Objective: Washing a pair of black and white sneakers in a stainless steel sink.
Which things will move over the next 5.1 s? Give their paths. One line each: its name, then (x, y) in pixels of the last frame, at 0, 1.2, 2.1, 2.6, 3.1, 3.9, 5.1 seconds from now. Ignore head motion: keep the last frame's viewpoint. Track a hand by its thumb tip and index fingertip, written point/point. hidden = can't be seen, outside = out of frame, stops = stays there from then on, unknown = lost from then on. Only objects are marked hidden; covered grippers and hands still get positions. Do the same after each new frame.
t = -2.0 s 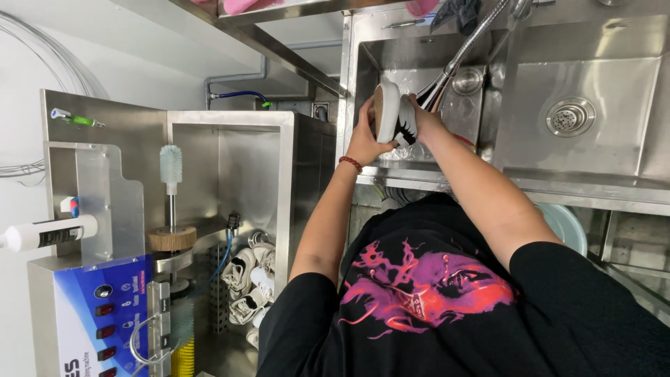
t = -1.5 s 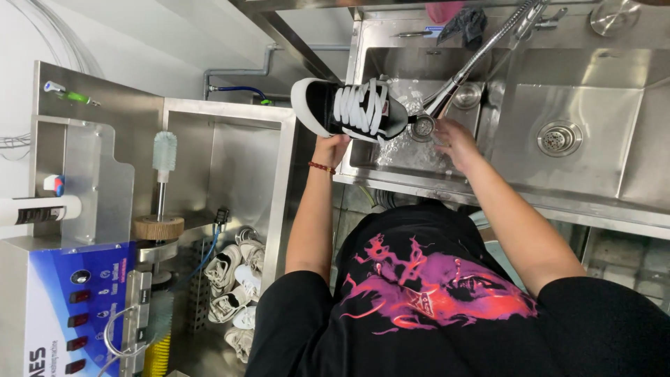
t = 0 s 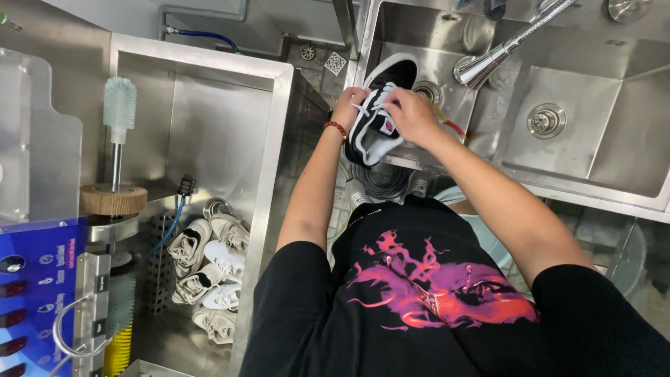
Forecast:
left hand: (366, 89)/(371, 93) (358, 111)/(356, 114) (351, 115)/(346, 111) (366, 143)/(367, 118) (366, 130)/(365, 118) (371, 129)/(370, 116) (373, 134)/(372, 118)
right hand: (385, 103)/(389, 100) (366, 129)/(369, 117) (397, 126)/(398, 121) (380, 149)/(386, 134) (402, 141)/(403, 139) (411, 112)/(410, 117) (430, 115)/(435, 111)

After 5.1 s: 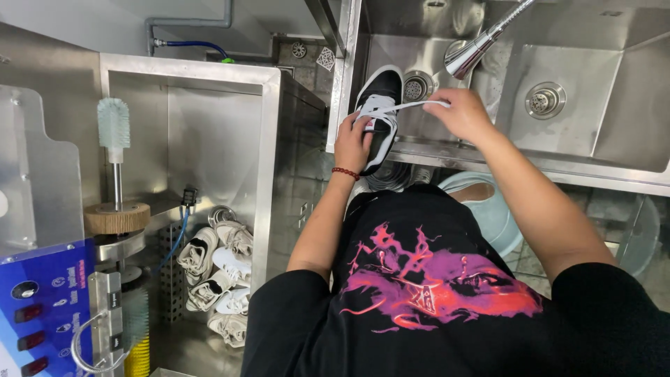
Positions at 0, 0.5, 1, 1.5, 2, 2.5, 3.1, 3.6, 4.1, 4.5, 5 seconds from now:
black and white sneaker with white laces: (378, 115) (377, 116) (389, 86) (398, 79) (411, 95) (401, 119) (399, 124) (393, 139) (387, 123) (379, 133) (380, 145)
left hand: (369, 132)/(367, 117) (369, 139)/(367, 121) (358, 128)/(361, 116) (365, 134)/(355, 136) (374, 137)/(382, 132) (379, 153)/(390, 148) (373, 150)/(383, 139) (363, 152)/(379, 144) (360, 144)/(369, 131) (380, 155)/(373, 145) (381, 147)/(378, 147)
right hand: (426, 108)/(431, 104) (420, 107)/(423, 99) (492, 266)/(469, 261) (620, 274)/(569, 313) (461, 145)/(453, 126) (402, 148)/(405, 143) (398, 132)/(401, 120) (383, 123)/(383, 120) (387, 148)/(395, 140) (407, 145)/(408, 135) (407, 145)/(412, 134)

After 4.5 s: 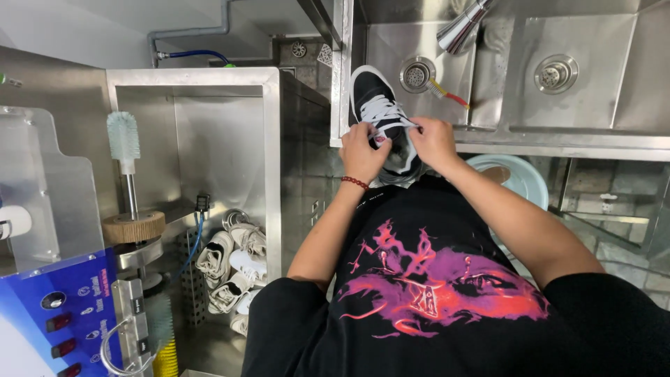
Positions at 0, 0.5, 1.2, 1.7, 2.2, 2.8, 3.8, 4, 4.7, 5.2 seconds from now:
black and white sneaker with white laces: (381, 117) (384, 130) (392, 117) (401, 129) (397, 127) (397, 130) (407, 132) (407, 133) (398, 126) (393, 126)
left hand: (383, 140)/(376, 130) (384, 131)/(381, 131) (378, 139)/(362, 128) (375, 141)/(372, 133) (370, 143)/(369, 134) (371, 146)/(370, 139) (380, 142)/(380, 130) (381, 138)/(379, 131) (370, 136)/(371, 128) (366, 136)/(370, 130)
right hand: (411, 127)/(411, 118) (411, 128)/(415, 116) (419, 131)/(423, 129) (381, 125)/(381, 118) (382, 114)/(373, 90) (400, 72)/(403, 68) (421, 120)/(426, 95) (401, 150)/(403, 137) (421, 148)/(431, 134) (405, 140)/(410, 135)

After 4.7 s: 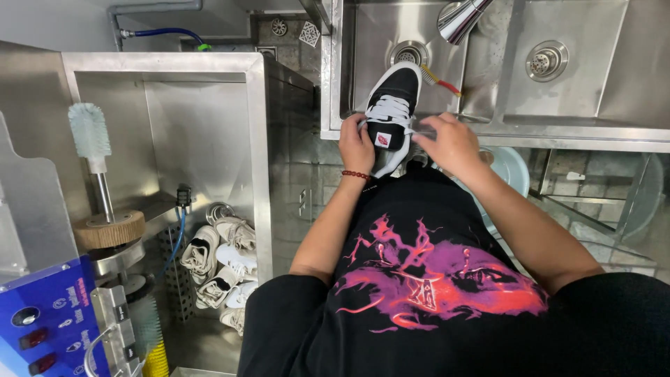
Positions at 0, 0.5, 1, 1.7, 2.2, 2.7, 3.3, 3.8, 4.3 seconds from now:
black and white sneaker with white laces: (393, 115) (387, 116) (387, 81) (392, 43) (397, 40) (402, 3) (379, 4) (373, 10) (402, 8)
left hand: (363, 126)/(364, 118) (360, 126)/(363, 120) (373, 109)/(367, 108) (377, 92)/(358, 43) (384, 96)/(364, 36) (391, 67)/(369, 12) (360, 54)/(357, 26) (353, 57)/(353, 27) (391, 60)/(373, 15)
right hand: (417, 138)/(426, 124) (400, 131)/(404, 125) (406, 100)/(406, 98) (438, 57)/(439, 54) (434, 57)/(434, 39) outside (511, 8)/(511, 7) (543, 24)/(540, 21) (487, 48)/(494, 29)

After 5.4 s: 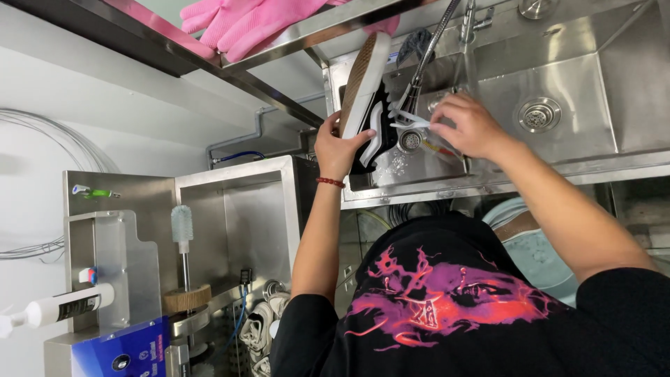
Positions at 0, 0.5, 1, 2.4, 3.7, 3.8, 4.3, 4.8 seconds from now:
black and white sneaker with white laces: (367, 103) (358, 103) (359, 107) (344, 114) (349, 117) stops
left hand: (371, 134)/(337, 114) (361, 126)/(333, 114) (365, 133)/(335, 120) (324, 138)/(339, 132) (328, 141)/(344, 138) (328, 141)/(345, 137) (327, 147)/(343, 138) (335, 143)/(340, 138)
right hand: (432, 131)/(435, 120) (438, 112)/(443, 110) (383, 133)/(393, 95) (372, 113)/(372, 105) (380, 120)/(378, 112) (380, 122)/(375, 113) (391, 117)/(388, 116) (405, 117)/(409, 108)

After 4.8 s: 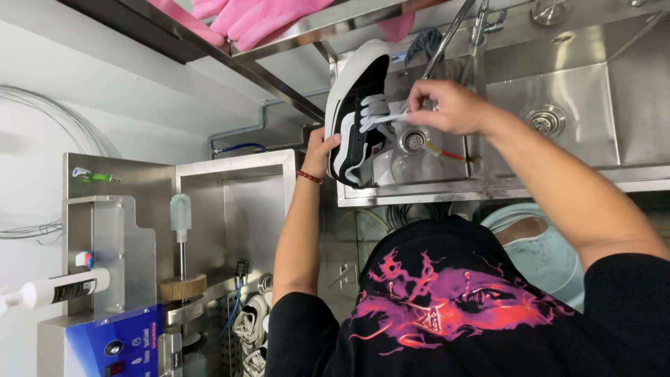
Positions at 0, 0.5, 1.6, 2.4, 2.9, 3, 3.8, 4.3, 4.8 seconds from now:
black and white sneaker with white laces: (358, 113) (366, 122) (349, 110) (343, 104) (353, 112) (354, 118) (366, 110) (353, 118) (346, 111)
left hand: (339, 137)/(345, 132) (348, 137)/(349, 136) (325, 136)/(338, 133) (334, 124)/(332, 126) (344, 137)/(339, 133) (350, 137)/(341, 130) (361, 131)/(346, 122) (344, 134)/(340, 138) (337, 142)/(340, 134)
right hand: (412, 115)/(418, 106) (430, 102)/(433, 96) (394, 118)/(391, 104) (368, 112)/(367, 109) (403, 94)/(404, 84) (390, 118)/(386, 101) (396, 117)/(396, 114) (510, 64)/(511, 61) (392, 105)/(386, 86)

